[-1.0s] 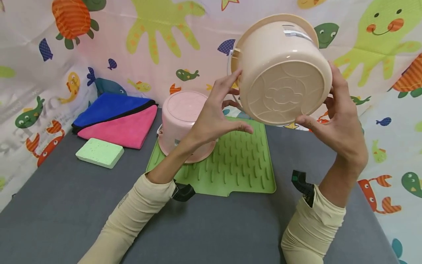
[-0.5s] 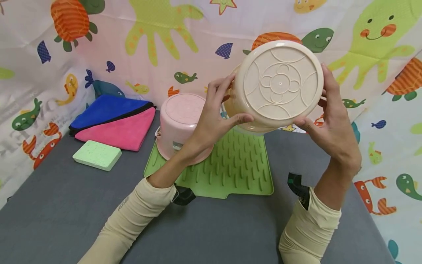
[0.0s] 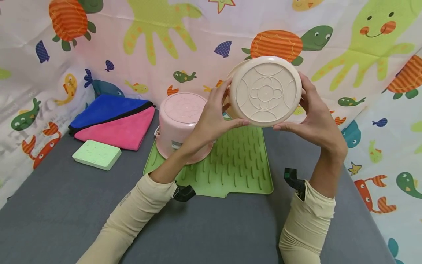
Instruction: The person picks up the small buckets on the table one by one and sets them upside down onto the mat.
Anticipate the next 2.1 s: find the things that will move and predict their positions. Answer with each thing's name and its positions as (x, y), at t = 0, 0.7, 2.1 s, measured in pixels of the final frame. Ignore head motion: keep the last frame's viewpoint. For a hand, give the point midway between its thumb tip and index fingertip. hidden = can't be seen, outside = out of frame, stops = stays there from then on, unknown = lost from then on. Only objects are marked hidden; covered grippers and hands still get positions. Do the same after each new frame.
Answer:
small cream plastic bucket: (264, 92) (251, 101) hidden
left hand: (243, 99) (237, 107) unknown
right hand: (284, 103) (269, 110) unknown

